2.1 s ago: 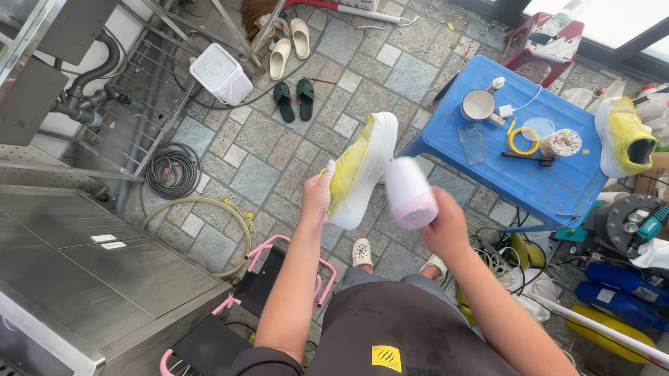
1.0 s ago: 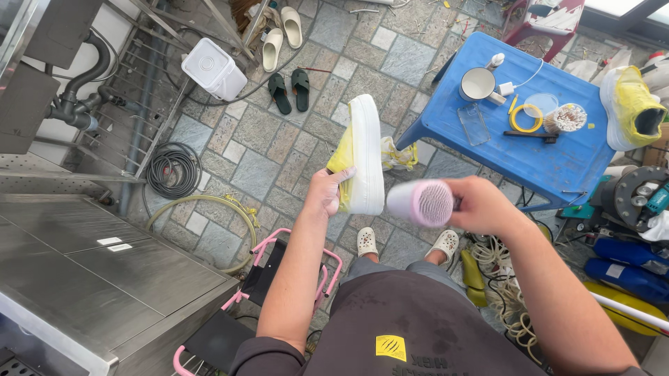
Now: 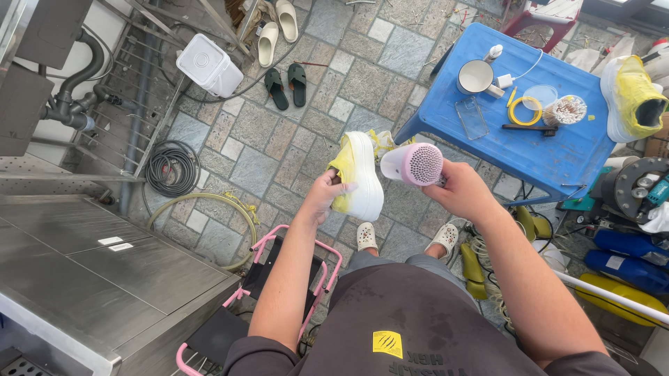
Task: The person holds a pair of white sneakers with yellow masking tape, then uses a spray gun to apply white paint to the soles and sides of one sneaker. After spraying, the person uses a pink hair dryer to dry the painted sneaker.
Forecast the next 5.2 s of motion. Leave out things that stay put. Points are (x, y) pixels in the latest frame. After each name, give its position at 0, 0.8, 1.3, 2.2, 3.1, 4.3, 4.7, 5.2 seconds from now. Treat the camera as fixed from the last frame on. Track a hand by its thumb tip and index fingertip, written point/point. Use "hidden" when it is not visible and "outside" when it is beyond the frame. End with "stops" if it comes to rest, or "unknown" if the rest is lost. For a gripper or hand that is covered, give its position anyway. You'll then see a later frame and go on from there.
white sneaker with yellow masking tape: (358, 175) (362, 176) (372, 181) (375, 161) (380, 168) (375, 158) (373, 160) (360, 169)
pink hair dryer: (414, 165) (427, 171) (433, 177) (458, 182) (434, 179) (431, 176) (435, 182) (448, 201)
left hand: (354, 186)/(353, 170) (357, 183)/(351, 162) (362, 176)/(357, 158) (371, 157)/(371, 143) (374, 159)/(366, 132) (367, 152)/(359, 136) (352, 154)/(338, 130) (327, 158)/(314, 147)
right hand: (425, 190)/(421, 172) (434, 194)/(431, 179) (437, 197)/(437, 177) (466, 197)/(470, 179) (450, 188)/(449, 166) (440, 193)/(439, 173) (447, 195)/(441, 175) (459, 205)/(456, 186)

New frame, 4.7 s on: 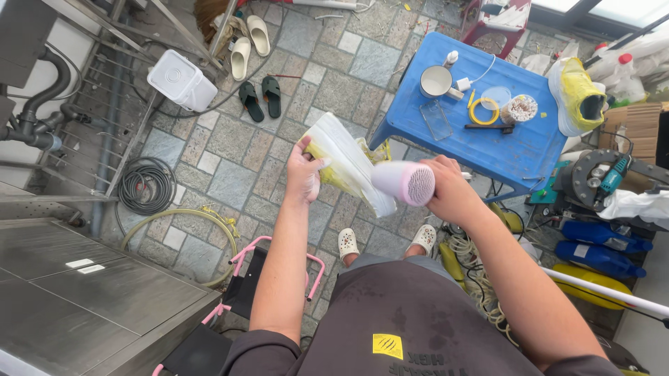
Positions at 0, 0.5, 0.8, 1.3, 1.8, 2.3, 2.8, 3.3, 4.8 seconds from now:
white sneaker with yellow masking tape: (347, 165) (337, 174) (336, 171) (342, 172) (345, 166) (338, 171) (340, 169) (343, 171) (350, 171)
pink hair dryer: (406, 182) (419, 199) (419, 204) (376, 158) (426, 204) (447, 201) (445, 200) (433, 193) (403, 196)
left hand: (326, 160)/(311, 137) (304, 166)/(290, 156) (303, 166)/(288, 156) (336, 169)/(319, 150) (329, 159)/(310, 142) (294, 160)/(288, 159) (296, 160)/(302, 160) (299, 159)/(302, 160) (341, 151)/(323, 154)
right hand: (419, 194)/(411, 174) (431, 202)/(426, 184) (431, 203)/(424, 191) (395, 162)/(385, 145) (436, 202)/(427, 191) (457, 202)/(451, 185) (458, 197)/(451, 184) (445, 188)/(440, 175) (423, 217)/(416, 193)

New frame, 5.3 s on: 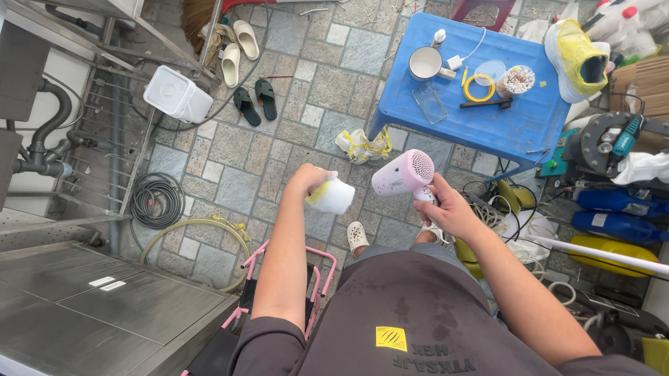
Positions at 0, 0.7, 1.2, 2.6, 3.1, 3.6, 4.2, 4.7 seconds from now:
white sneaker with yellow masking tape: (331, 194) (340, 159) (346, 164) (358, 162) (372, 180) (373, 178) (377, 175) (376, 168)
pink hair dryer: (406, 174) (382, 185) (375, 191) (433, 139) (490, 120) (481, 126) (477, 121) (471, 120)
left hand: (335, 175)/(323, 180) (332, 177)/(325, 176) (333, 165)/(318, 186) (334, 174)/(325, 179) (336, 188)/(327, 188) (334, 187)/(326, 186) (340, 184)/(333, 182) (344, 180)/(336, 178)
right hand: (414, 205)/(415, 185) (398, 219)/(395, 199) (394, 223)/(390, 201) (437, 180)/(440, 160) (504, 153)/(492, 147) (496, 156)/(484, 151) (484, 162)/(494, 139) (477, 156)/(493, 130)

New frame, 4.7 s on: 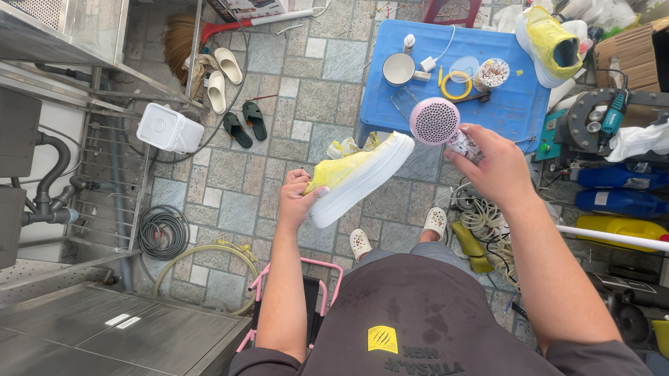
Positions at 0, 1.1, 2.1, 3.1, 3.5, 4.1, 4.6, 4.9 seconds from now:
white sneaker with yellow masking tape: (359, 178) (356, 173) (345, 177) (334, 162) (333, 172) (320, 170) stops
pink hair dryer: (436, 122) (424, 141) (413, 156) (415, 195) (409, 163) (398, 207) (398, 212) (409, 190)
left hand: (328, 193)/(321, 192) (335, 185)/(327, 188) (345, 204)/(343, 170) (326, 163)/(313, 161) (323, 156)/(314, 147) (299, 142)/(299, 139) (284, 141)/(289, 142) (270, 152)/(280, 153)
right hand: (447, 156)/(458, 128) (436, 174)/(440, 157) (432, 189)/(427, 164) (430, 201)/(422, 182) (421, 174)/(417, 156) (414, 210)/(400, 194) (414, 207)/(402, 194) (423, 190)/(414, 175)

